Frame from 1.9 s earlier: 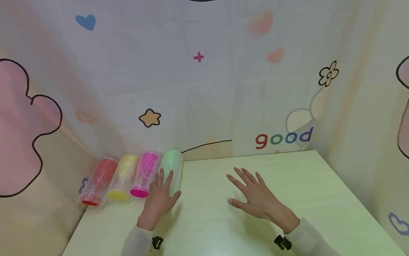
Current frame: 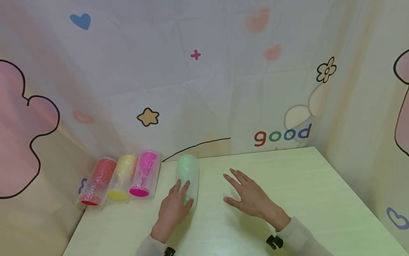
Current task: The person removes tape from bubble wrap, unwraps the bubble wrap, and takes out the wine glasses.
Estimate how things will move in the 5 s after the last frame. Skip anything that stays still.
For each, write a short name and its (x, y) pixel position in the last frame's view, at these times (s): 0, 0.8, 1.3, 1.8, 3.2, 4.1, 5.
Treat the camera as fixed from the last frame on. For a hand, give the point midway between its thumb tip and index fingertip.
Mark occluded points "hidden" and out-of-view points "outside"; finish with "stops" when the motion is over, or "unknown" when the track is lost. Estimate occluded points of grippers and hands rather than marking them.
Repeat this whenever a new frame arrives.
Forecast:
green plastic wine glass: (187, 177) (203, 182) (212, 186) (214, 188) stops
clear bubble wrap sheet: (187, 181) (203, 188) (213, 192) (215, 194) (217, 195) stops
left hand: (194, 186) (209, 192) (216, 197) (211, 190) (218, 195) (220, 191) (219, 192)
right hand: (225, 183) (220, 182) (221, 182) (220, 183) (223, 186) (223, 191) (221, 191)

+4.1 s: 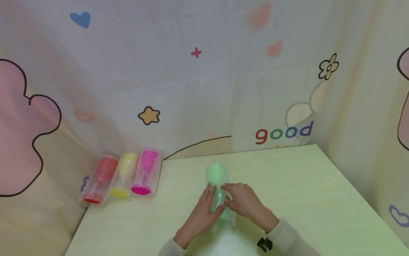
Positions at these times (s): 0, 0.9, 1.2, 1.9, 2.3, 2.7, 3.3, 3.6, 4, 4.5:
left hand: (221, 190) (220, 190) (220, 190) (218, 190) (216, 190) (216, 183) (219, 184) (217, 187) (226, 185) (226, 187)
right hand: (225, 189) (222, 189) (223, 188) (224, 188) (224, 185) (226, 175) (231, 170) stops

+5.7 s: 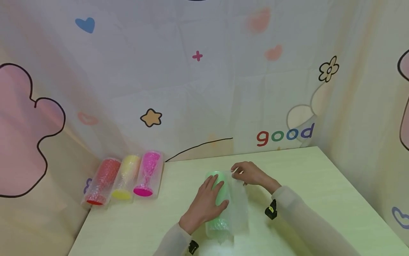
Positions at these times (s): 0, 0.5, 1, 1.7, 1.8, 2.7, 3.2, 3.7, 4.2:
green plastic wine glass: (218, 196) (217, 195) (216, 196) (214, 197) (214, 197) (214, 197) stops
right hand: (232, 171) (228, 170) (229, 170) (234, 172) (235, 172) (226, 168) (232, 167) (240, 167) (236, 159)

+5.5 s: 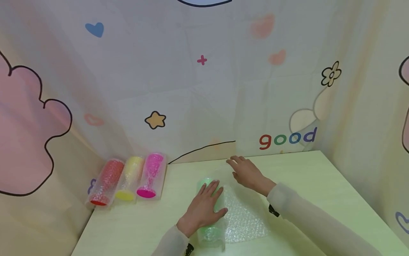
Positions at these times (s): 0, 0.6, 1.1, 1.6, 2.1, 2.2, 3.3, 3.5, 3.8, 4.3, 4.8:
clear bubble wrap sheet: (231, 206) (230, 207) (230, 206) (234, 207) stops
right hand: (230, 167) (231, 196) (236, 202) (242, 201) (240, 202) (242, 202) (251, 201) unknown

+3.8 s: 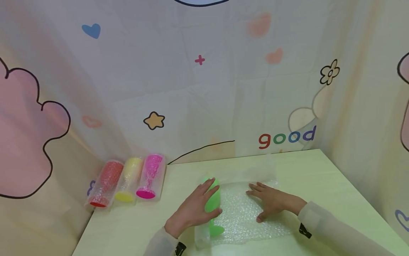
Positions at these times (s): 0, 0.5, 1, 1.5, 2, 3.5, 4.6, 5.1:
green plastic wine glass: (213, 202) (211, 202) (207, 202) (204, 202) (202, 202) (194, 203) (197, 202) (197, 199)
clear bubble wrap sheet: (240, 207) (238, 207) (237, 207) (235, 208) (234, 208) stops
left hand: (220, 192) (218, 194) (209, 193) (202, 192) (195, 193) (190, 201) (193, 201) (193, 201)

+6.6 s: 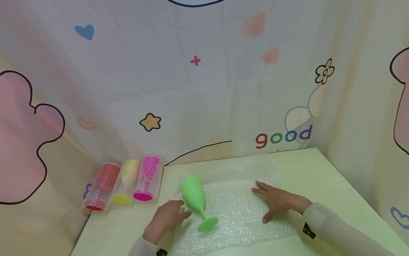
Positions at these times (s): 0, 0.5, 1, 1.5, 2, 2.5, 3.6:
green plastic wine glass: (197, 200) (197, 199) (198, 199) (198, 197) (195, 189) (194, 183) (173, 160)
left hand: (191, 204) (201, 207) (205, 209) (204, 209) (202, 203) (198, 194) (183, 170)

